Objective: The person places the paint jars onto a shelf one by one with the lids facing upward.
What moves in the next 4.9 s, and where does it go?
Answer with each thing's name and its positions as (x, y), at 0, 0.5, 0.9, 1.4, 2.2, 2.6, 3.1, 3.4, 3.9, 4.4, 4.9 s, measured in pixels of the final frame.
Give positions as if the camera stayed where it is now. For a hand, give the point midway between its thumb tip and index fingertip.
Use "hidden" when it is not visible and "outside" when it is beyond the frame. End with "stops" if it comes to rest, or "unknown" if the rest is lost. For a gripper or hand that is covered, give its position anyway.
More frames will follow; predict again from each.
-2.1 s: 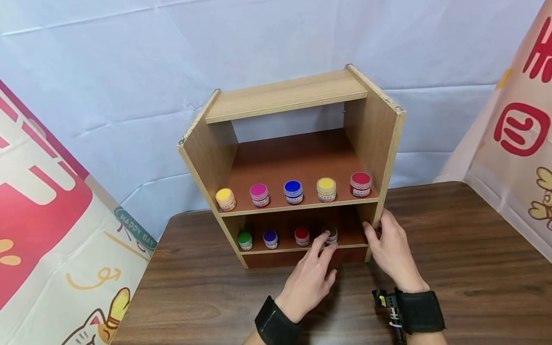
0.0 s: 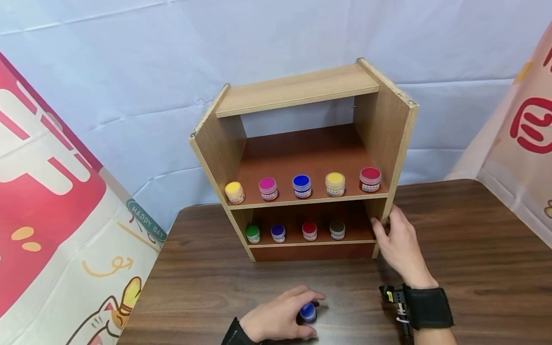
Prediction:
small paint jar with blue lid: (308, 312) (308, 308) (307, 305) (307, 305) (306, 306) (308, 304) (323, 285) (339, 270) (354, 247) (363, 238) (365, 235)
left hand: (327, 313) (320, 309) (321, 304) (319, 304) (320, 305) (320, 303) (333, 284) (350, 269) (365, 250) (374, 241) (374, 241)

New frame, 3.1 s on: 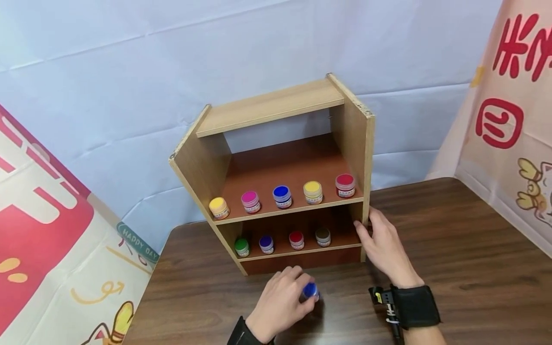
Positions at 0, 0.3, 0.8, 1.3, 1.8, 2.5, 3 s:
small paint jar with blue lid: (310, 291) (325, 274) (338, 251) (347, 242) (348, 238) (355, 235) (353, 235)
left hand: (321, 290) (336, 273) (348, 253) (357, 244) (357, 243) (361, 248) (362, 251)

